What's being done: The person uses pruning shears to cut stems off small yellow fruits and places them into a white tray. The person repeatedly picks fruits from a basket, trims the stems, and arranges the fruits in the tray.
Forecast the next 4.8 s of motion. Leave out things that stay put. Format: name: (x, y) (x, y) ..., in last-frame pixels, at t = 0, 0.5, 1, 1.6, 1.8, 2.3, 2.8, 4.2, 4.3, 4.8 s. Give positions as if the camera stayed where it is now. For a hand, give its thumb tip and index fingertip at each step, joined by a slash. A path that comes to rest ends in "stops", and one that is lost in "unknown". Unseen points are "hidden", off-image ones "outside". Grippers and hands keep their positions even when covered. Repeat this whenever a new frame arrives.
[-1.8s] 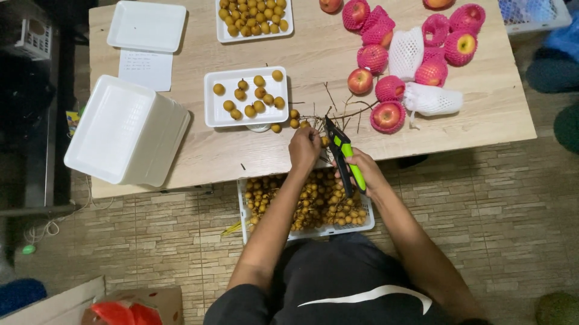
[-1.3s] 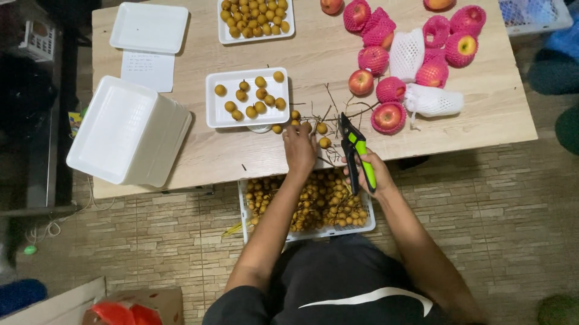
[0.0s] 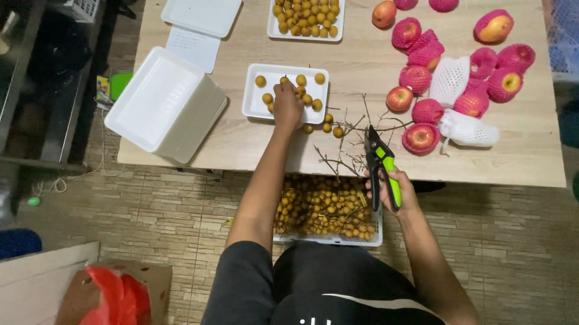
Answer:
green and black pruning shears: (380, 162) (381, 160) (372, 164) (368, 171) (367, 172) (366, 171) (368, 171) (363, 167) (370, 165) (360, 170)
small yellow fruit: (328, 118) (328, 118) (328, 118) (328, 118) (328, 118) (328, 118) (328, 118) (328, 118) (335, 121) (341, 126)
small yellow fruit: (327, 127) (327, 127) (327, 127) (327, 127) (327, 127) (327, 127) (327, 127) (336, 130) (337, 130) (342, 133)
small yellow fruit: (338, 132) (338, 132) (344, 134) (351, 137) (351, 139) (341, 141) hidden hidden hidden hidden
left hand: (299, 102)/(294, 93) (321, 89)/(316, 73) (345, 136)/(346, 131) (352, 144)/(353, 130) (353, 145)/(353, 131) (344, 147)/(342, 137) (333, 163)/(334, 160) (333, 137)/(335, 132) (331, 138)/(331, 128) (342, 139)/(338, 118)
right hand: (387, 171)/(377, 165) (389, 169)/(380, 164) (371, 176)/(368, 163) (364, 183)/(365, 168) (362, 184)/(363, 169) (364, 182)/(364, 170) (365, 179)/(363, 168) (361, 171)/(358, 165) (367, 169)/(365, 164) (360, 179)/(357, 167)

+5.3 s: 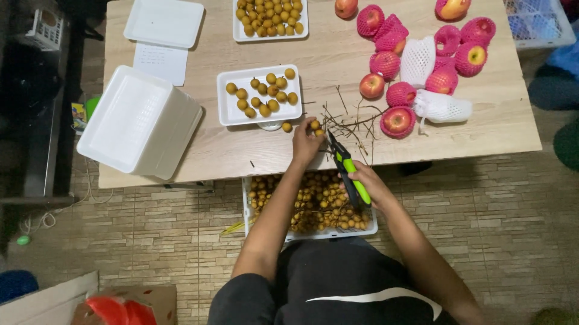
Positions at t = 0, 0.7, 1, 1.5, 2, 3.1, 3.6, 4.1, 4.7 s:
green and black pruning shears: (345, 164) (346, 162) (346, 163) (345, 167) (346, 166) (349, 166) (348, 166) (357, 163) (351, 162)
small yellow fruit: (315, 125) (324, 126) (324, 125) (322, 120) (331, 126) hidden hidden hidden hidden
small yellow fruit: (319, 133) (327, 135) (326, 134) (317, 126) (321, 131) (325, 128) (329, 129) (332, 128) (322, 120)
left hand: (327, 138)/(317, 119) (333, 140)/(325, 118) (332, 138)/(325, 117) (321, 128)/(317, 122) (324, 134)/(324, 122) (330, 130)/(324, 121) (333, 130)/(328, 122) (333, 130)/(331, 119) (316, 118)/(328, 110)
right hand: (346, 174)/(341, 162) (344, 175)/(342, 160) (346, 176)/(344, 161) (348, 181)/(343, 164) (346, 178)/(342, 162) (349, 179)/(350, 159) (346, 179)/(350, 158) (356, 176)/(357, 159) (351, 173)/(351, 157)

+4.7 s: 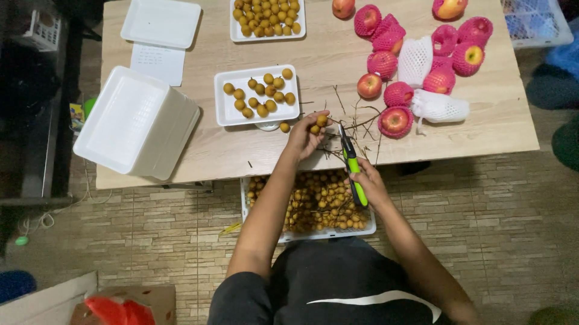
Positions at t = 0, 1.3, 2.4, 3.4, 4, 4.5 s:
green and black pruning shears: (351, 162) (345, 163) (341, 166) (344, 130) stops
small yellow fruit: (284, 127) hidden (315, 136) (229, 103) stops
left hand: (316, 118)/(327, 111) (295, 144)/(295, 137) (321, 141)/(315, 129) (234, 103)/(227, 100) (238, 124)/(235, 117) (281, 232)/(284, 228)
right hand: (350, 174)/(351, 158) (344, 175)/(342, 159) (340, 180)/(343, 159) (324, 157)/(345, 129) (320, 185)/(325, 172) (336, 231)/(336, 233)

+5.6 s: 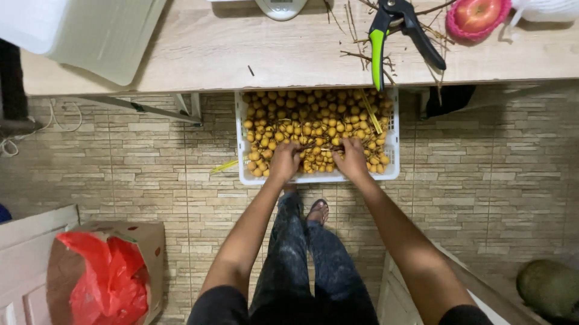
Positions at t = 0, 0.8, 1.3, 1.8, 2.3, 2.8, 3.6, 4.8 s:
bunch of yellow fruits with stems: hidden hidden (314, 124) (319, 125) (327, 122) outside outside outside
left hand: (298, 155)/(298, 148) (313, 122)/(307, 107) (311, 126)/(314, 116) (316, 136)/(318, 122) (325, 140)/(325, 120) (345, 53)/(348, 17) (349, 37)/(332, 14) (361, 34)/(359, 26)
right hand: (335, 153)/(339, 141) (315, 123)/(324, 106) (319, 135)/(324, 121) (321, 141)/(323, 117) (321, 146)/(329, 118) (340, 63)/(351, 16) (368, 19)/outside (364, 72)/(402, 52)

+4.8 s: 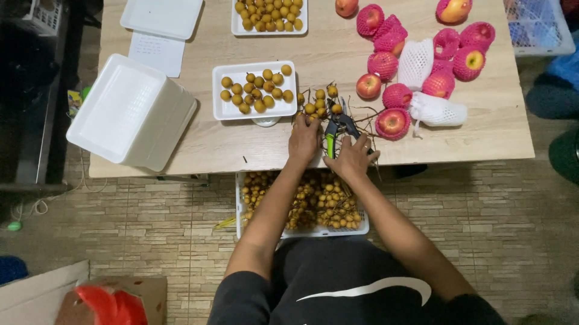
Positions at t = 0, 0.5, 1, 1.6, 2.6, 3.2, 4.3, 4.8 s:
green and black pruning shears: (340, 129) (343, 133) (354, 137) (345, 152) (346, 148) (353, 145) (338, 163) (331, 175)
small yellow fruit: hidden hidden (305, 120) (318, 114) (323, 117) (267, 93) hidden hidden
small yellow fruit: hidden hidden hidden hidden hidden (294, 127) (290, 143) (305, 140)
left hand: (318, 132)/(317, 127) (304, 123)/(301, 119) (300, 106)/(296, 109) (321, 119)/(314, 107) (322, 120)/(321, 108) (270, 100)/(266, 87) (295, 146)/(287, 141) (310, 145)/(303, 132)
right hand: (321, 157)/(347, 143) (347, 143)/(351, 132) (367, 160)/(356, 136) (352, 181)/(347, 146) (350, 175)/(348, 145) (361, 174)/(348, 157) (338, 187)/(333, 175) (331, 195)/(330, 172)

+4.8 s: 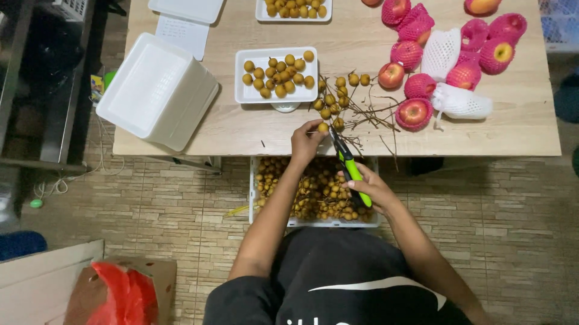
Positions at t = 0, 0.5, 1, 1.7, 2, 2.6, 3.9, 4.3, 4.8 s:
green and black pruning shears: (347, 163) (358, 163) (367, 160) (368, 160) (367, 155) (368, 152) (368, 151) (368, 152) (376, 153)
small yellow fruit: (323, 128) (337, 131) (322, 130) hidden hidden hidden hidden hidden hidden
small yellow fruit: (338, 124) (338, 124) (338, 124) (363, 117) (364, 119) (363, 115) (326, 97) hidden hidden
left hand: (327, 133)/(321, 121) (341, 138)/(337, 123) (332, 134)/(329, 126) (351, 127)/(349, 115) (351, 130)/(351, 116) (353, 129)/(353, 116) (323, 109)/(315, 103) (303, 85)/(295, 82) (260, 56)/(256, 51)
right hand: (347, 183)/(346, 161) (354, 179)/(353, 162) (363, 176)/(363, 161) (365, 176)/(366, 160) (364, 171)/(365, 154) (367, 167)/(367, 153) (367, 167)/(365, 154) (367, 168)/(365, 154) (374, 167)/(372, 155)

